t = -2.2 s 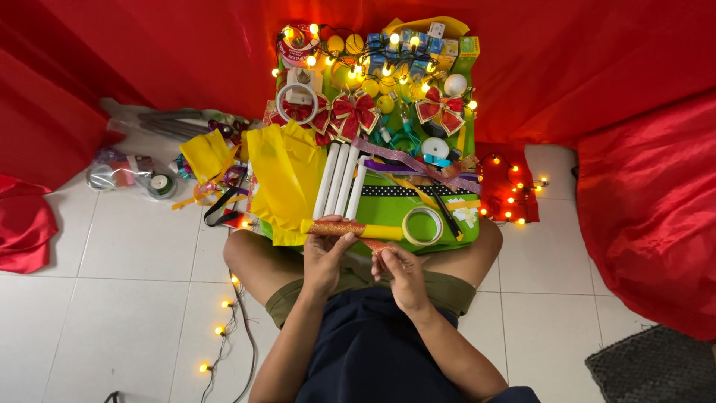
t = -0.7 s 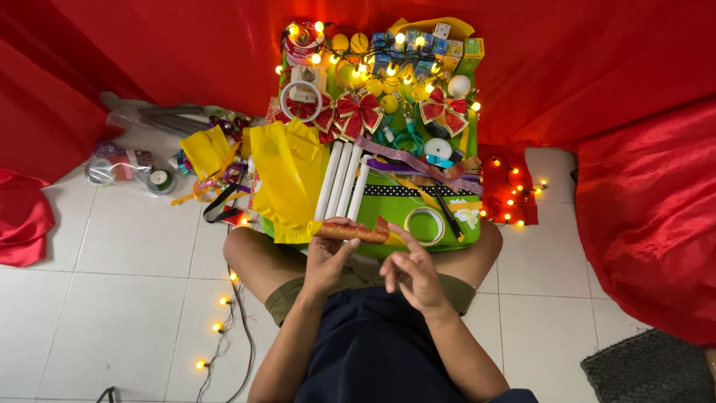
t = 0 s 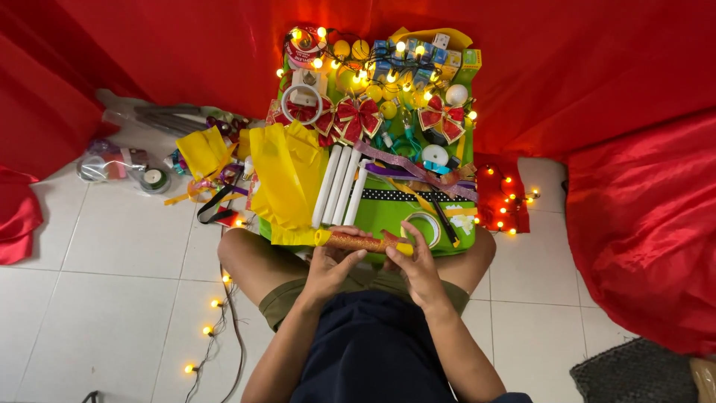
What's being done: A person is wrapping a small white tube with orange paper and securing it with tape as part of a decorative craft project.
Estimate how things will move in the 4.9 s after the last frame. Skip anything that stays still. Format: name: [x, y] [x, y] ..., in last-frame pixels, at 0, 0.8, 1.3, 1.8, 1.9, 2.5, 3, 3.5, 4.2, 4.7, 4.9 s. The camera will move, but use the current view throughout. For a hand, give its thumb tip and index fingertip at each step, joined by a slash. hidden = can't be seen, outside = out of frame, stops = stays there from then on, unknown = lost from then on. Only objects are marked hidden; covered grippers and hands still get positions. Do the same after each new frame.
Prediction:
yellow tube wrapped in orange glitter ribbon: [364, 243] [362, 250] [361, 248] [360, 245] [360, 246] [353, 245] [345, 242] [341, 243] [345, 251] stops
left hand: [366, 252]/[357, 235] [367, 262]/[361, 246] [365, 266]/[358, 237] [381, 263]/[372, 237] [382, 263]/[373, 239] [372, 256]/[364, 240] [365, 253]/[356, 237] [367, 255]/[355, 236] [371, 264]/[361, 244] [369, 263]/[358, 248] [370, 262]/[356, 241]
right hand: [388, 251]/[403, 222] [387, 256]/[393, 247] [384, 258]/[390, 246] [380, 260]/[391, 246] [381, 260]/[391, 247] [377, 261]/[385, 248] [396, 252]/[380, 243] [388, 254]/[375, 244] [391, 254]/[381, 245] [394, 257]/[381, 256] [391, 257]/[380, 255]

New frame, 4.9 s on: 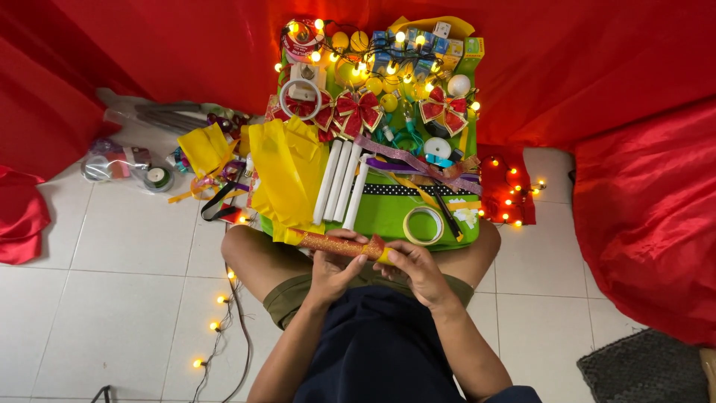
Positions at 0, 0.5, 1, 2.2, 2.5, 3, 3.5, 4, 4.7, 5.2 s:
left hand: [369, 258]/[355, 237] [379, 260]/[360, 235] [374, 262]/[362, 244] [370, 249]/[359, 222] [371, 248]/[357, 220] [365, 249]/[355, 229] [365, 249]/[351, 227] [371, 253]/[349, 226] [339, 240]/[350, 231] [349, 240]/[354, 232]
right hand: [391, 253]/[381, 250] [387, 257]/[382, 246] [384, 261]/[380, 248] [374, 261]/[382, 244] [372, 260]/[381, 247] [374, 262]/[379, 250] [371, 262]/[377, 248] [369, 261]/[374, 246] [372, 260]/[371, 247] [366, 259]/[374, 240]

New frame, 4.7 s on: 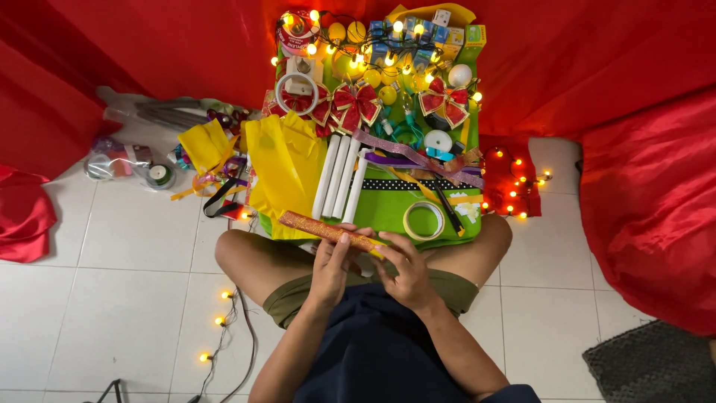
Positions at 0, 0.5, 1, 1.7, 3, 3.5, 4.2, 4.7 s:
yellow tube wrapped in orange glitter ribbon: [335, 235] [336, 234] [375, 242] [384, 248] [318, 231] [342, 223] [357, 194] [352, 197]
left hand: [341, 237]/[352, 228] [351, 237]/[356, 229] [389, 267]/[368, 262] [394, 277]/[371, 276] [328, 234]/[337, 219] [360, 232]/[366, 209] [372, 200]/[380, 187] [367, 197]/[369, 188]
right hand: [374, 257]/[373, 244] [368, 256]/[376, 237] [388, 248]/[389, 216] [384, 240]/[380, 221] [373, 248]/[364, 230] [383, 234]/[376, 225] [389, 216]/[386, 204] [382, 210]/[374, 205]

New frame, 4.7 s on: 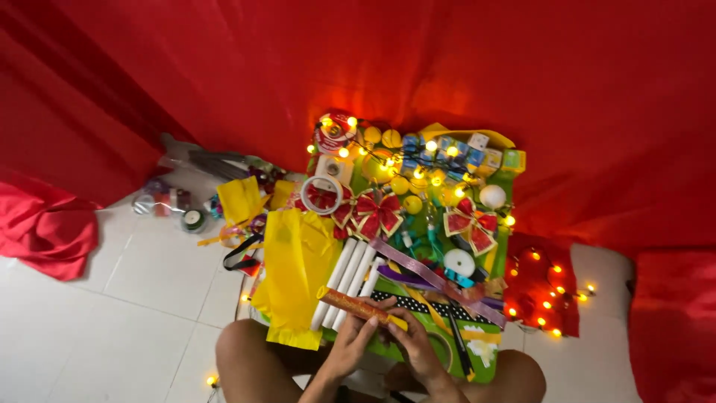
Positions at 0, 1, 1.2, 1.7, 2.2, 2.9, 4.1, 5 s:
yellow tube wrapped in orange glitter ribbon: [361, 308] [358, 309] [366, 312] [376, 326] [376, 332] [380, 323] [369, 331] [408, 378]
left hand: [375, 319]/[380, 305] [362, 326]/[376, 307] [368, 332]/[380, 319] [380, 350]/[397, 334] [383, 354]/[392, 326] [379, 337]/[385, 320] [372, 338]/[373, 316] [403, 392]/[412, 374]
right hand: [392, 326]/[385, 317] [381, 335]/[377, 325] [386, 349]/[386, 334] [386, 363]/[382, 343] [379, 359]/[371, 350] [386, 374]/[380, 350] [393, 371]/[379, 355] [429, 388]/[425, 357]

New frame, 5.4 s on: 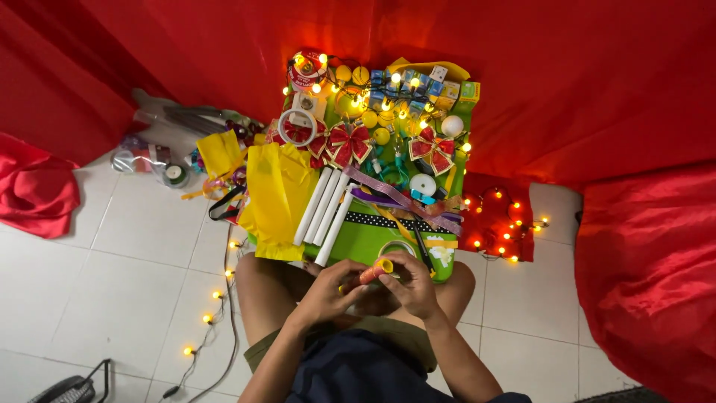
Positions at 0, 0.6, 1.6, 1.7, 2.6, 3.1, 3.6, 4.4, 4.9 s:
yellow tube wrapped in orange glitter ribbon: [371, 273] [352, 265] [293, 257] [293, 258] [303, 244] [287, 247] [288, 246] [331, 253] [336, 252]
green and white bulb socket: [399, 160] [399, 160] [401, 160] [402, 162] [358, 271] [348, 266] [351, 271] [363, 261] [361, 263]
small clear light bulb: [399, 143] [399, 143] [401, 141] [402, 142] [329, 256] [316, 255] [317, 258] [330, 291] [325, 292]
left hand: [366, 291]/[370, 271] [348, 283]/[355, 268] [298, 246]/[301, 239] [300, 248]/[303, 241] [322, 255]/[305, 247] [311, 247]/[291, 243] [317, 245]/[295, 246] [351, 281]/[335, 269] [352, 284]/[333, 264]
right hand: [379, 279]/[379, 260] [360, 274]/[367, 246] [381, 163]/[389, 158] [386, 163]/[394, 158] [348, 276]/[349, 265] [334, 270]/[338, 261] [335, 274]/[343, 264] [344, 269]/[357, 265] [340, 280]/[356, 272]

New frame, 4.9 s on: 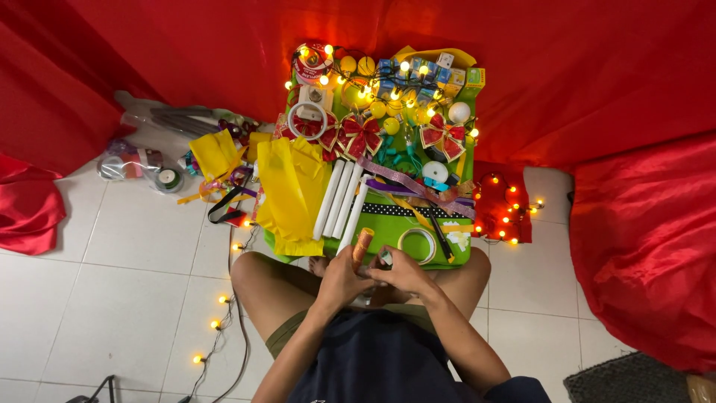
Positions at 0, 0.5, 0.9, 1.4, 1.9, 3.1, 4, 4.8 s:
yellow tube wrapped in orange glitter ribbon: [360, 250] [330, 240] [340, 249] [366, 263] [370, 264] [372, 261] stops
green and white bulb socket: [386, 259] [415, 202] [417, 200] [414, 231] [403, 245] [383, 250] [379, 248] [380, 245]
small clear light bulb: [368, 289] [380, 215] [371, 201] stops
left hand: [380, 280]/[358, 262] [352, 250]/[337, 235] [357, 261]/[351, 246] [373, 275]/[370, 263] [376, 276]/[371, 263] [374, 276]/[370, 269] [375, 276]/[368, 270] [379, 272]/[372, 267]
right hand: [366, 277]/[382, 268] [395, 204]/[407, 207] [400, 197]/[409, 203] [414, 238]/[409, 219] [402, 253]/[403, 235] [373, 269]/[380, 238] [372, 267]/[376, 239] [374, 261]/[375, 235]

